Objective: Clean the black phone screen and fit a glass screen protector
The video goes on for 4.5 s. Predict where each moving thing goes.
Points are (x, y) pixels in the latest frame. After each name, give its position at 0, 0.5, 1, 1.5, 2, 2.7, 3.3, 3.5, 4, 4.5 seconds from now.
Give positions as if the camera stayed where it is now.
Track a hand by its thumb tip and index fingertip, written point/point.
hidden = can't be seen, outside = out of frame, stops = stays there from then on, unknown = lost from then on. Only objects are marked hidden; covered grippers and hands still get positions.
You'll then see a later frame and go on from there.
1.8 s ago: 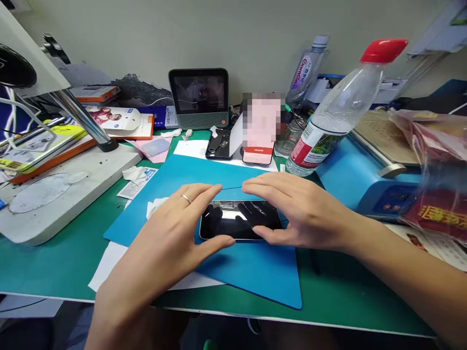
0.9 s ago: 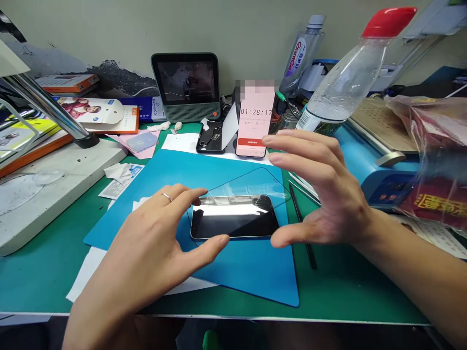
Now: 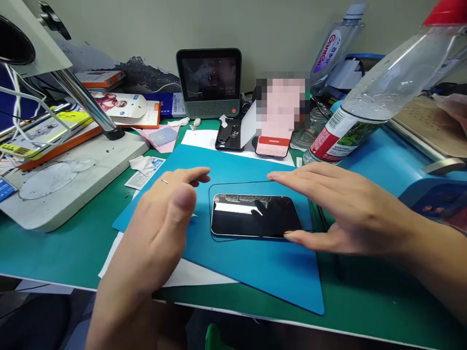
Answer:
left hand: (199, 183)/(213, 173) (232, 233)/(230, 186) (230, 228)/(231, 190) (231, 230)/(230, 194) (234, 231)/(230, 193) (236, 233)/(230, 195) (236, 233)/(231, 194) (237, 233)/(232, 195) (234, 232)/(232, 191) (249, 238)/(251, 199)
right hand: (287, 226)/(272, 174) (279, 231)/(267, 192) (279, 241)/(264, 192) (289, 248)/(263, 189) (292, 250)/(264, 189) (289, 249)/(263, 192) (290, 251)/(262, 189) (290, 251)/(262, 189) (293, 240)/(264, 181) (286, 241)/(260, 182)

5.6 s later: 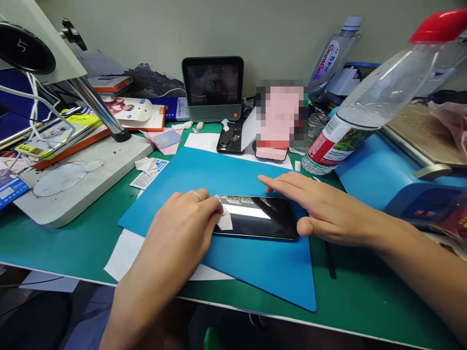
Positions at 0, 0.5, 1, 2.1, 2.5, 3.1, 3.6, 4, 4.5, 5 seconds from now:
crumpled white cleaning wipe: (223, 220) (288, 220) (275, 213) (292, 217) (229, 215) (255, 201) (295, 211) (277, 222) (225, 222) (276, 215)
left hand: (217, 207)/(219, 217) (290, 233)/(287, 236) (294, 248)/(280, 222) (347, 283)/(295, 216) (242, 276)/(235, 223) (260, 245)/(262, 217) (351, 273)/(312, 218) (326, 315)/(280, 235) (245, 279)/(234, 233) (320, 268)/(283, 223)
right hand: (301, 235)/(257, 176) (318, 226)/(259, 179) (321, 222)/(260, 179) (330, 211)/(261, 176) (284, 193)/(265, 192) (286, 187)/(261, 180) (286, 185)/(261, 178) (285, 185)/(261, 177) (281, 186)/(260, 177) (279, 189)/(260, 180)

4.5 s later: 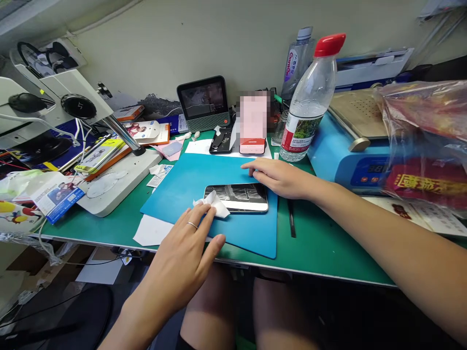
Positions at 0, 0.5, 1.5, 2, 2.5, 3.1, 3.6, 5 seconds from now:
crumpled white cleaning wipe: (214, 205) (251, 195) (231, 192) (222, 191) (215, 217) (236, 203) (254, 189) (230, 202)
left hand: (221, 235)/(217, 210) (273, 224)/(253, 199) (274, 205)/(270, 195) (220, 206)/(223, 193) (217, 245)/(221, 217) (251, 234)/(244, 202) (272, 213)/(265, 186) (244, 235)/(237, 204)
right hand: (252, 172)/(240, 169) (251, 175)/(240, 171) (259, 210)/(243, 185) (254, 214)/(240, 180) (253, 213)/(242, 186) (254, 213)/(242, 187) (256, 214)/(234, 175) (257, 223)/(244, 183)

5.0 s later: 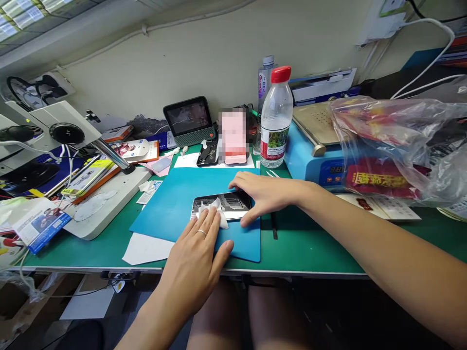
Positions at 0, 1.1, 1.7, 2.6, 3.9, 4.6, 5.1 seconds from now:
crumpled white cleaning wipe: (215, 211) (223, 205) (242, 204) (190, 209) (195, 181) (206, 203) (228, 203)
left hand: (229, 241)/(221, 212) (223, 219)/(228, 204) (242, 217)/(248, 203) (186, 228)/(194, 207) (193, 179)/(196, 182) (201, 207)/(208, 210) (221, 232)/(237, 210)
right hand: (240, 228)/(227, 192) (246, 220)/(237, 193) (246, 220)/(237, 196) (245, 222)/(235, 193) (238, 210)/(230, 187) (235, 212)/(229, 187) (236, 220)/(229, 188)

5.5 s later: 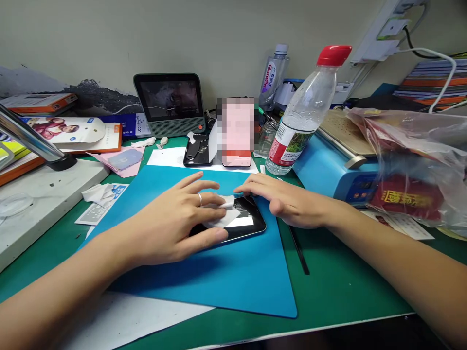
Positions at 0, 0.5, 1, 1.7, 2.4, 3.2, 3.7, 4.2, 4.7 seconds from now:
clear glass screen protector: (241, 219) (241, 219) (241, 219) (241, 219) (241, 219) (205, 213) stops
crumpled white cleaning wipe: (225, 211) (236, 214) (239, 210) (195, 203) (181, 214) stops
left hand: (226, 235)/(229, 223) (234, 231)/(241, 219) (230, 224)/(243, 213) (190, 193)/(195, 199) (203, 245)/(164, 224) (191, 243)/(188, 205) (192, 241)/(182, 213) (192, 240)/(186, 211) (190, 241)/(182, 213)
right hand: (278, 208)/(234, 197) (273, 209)/(232, 196) (273, 207)/(233, 196) (248, 238)/(233, 198) (248, 223)/(235, 190) (181, 262)/(188, 205) (185, 260)/(188, 205) (184, 261)/(186, 207) (179, 262)/(185, 209)

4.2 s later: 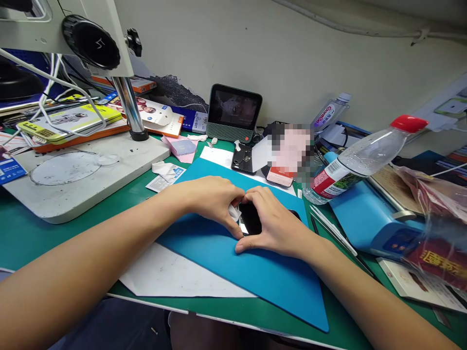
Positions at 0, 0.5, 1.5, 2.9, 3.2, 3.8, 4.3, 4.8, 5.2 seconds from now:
clear glass screen protector: (250, 218) (250, 218) (249, 218) (249, 218) (250, 218) (273, 209) (297, 192) (286, 183) (246, 190)
left hand: (243, 237)/(235, 210) (241, 237)/(232, 211) (225, 208)/(229, 207) (235, 208)/(235, 209) (236, 209)/(235, 210) (239, 206)/(234, 206) (260, 216)/(267, 171) (254, 204)/(255, 172) (237, 196)/(232, 173)
right hand: (234, 252)/(239, 207) (232, 251)/(237, 208) (231, 249)/(239, 207) (232, 247)/(240, 207) (232, 247)/(239, 207) (264, 243)/(273, 178) (326, 234)/(327, 162) (352, 197)/(326, 155) (357, 185)/(314, 161)

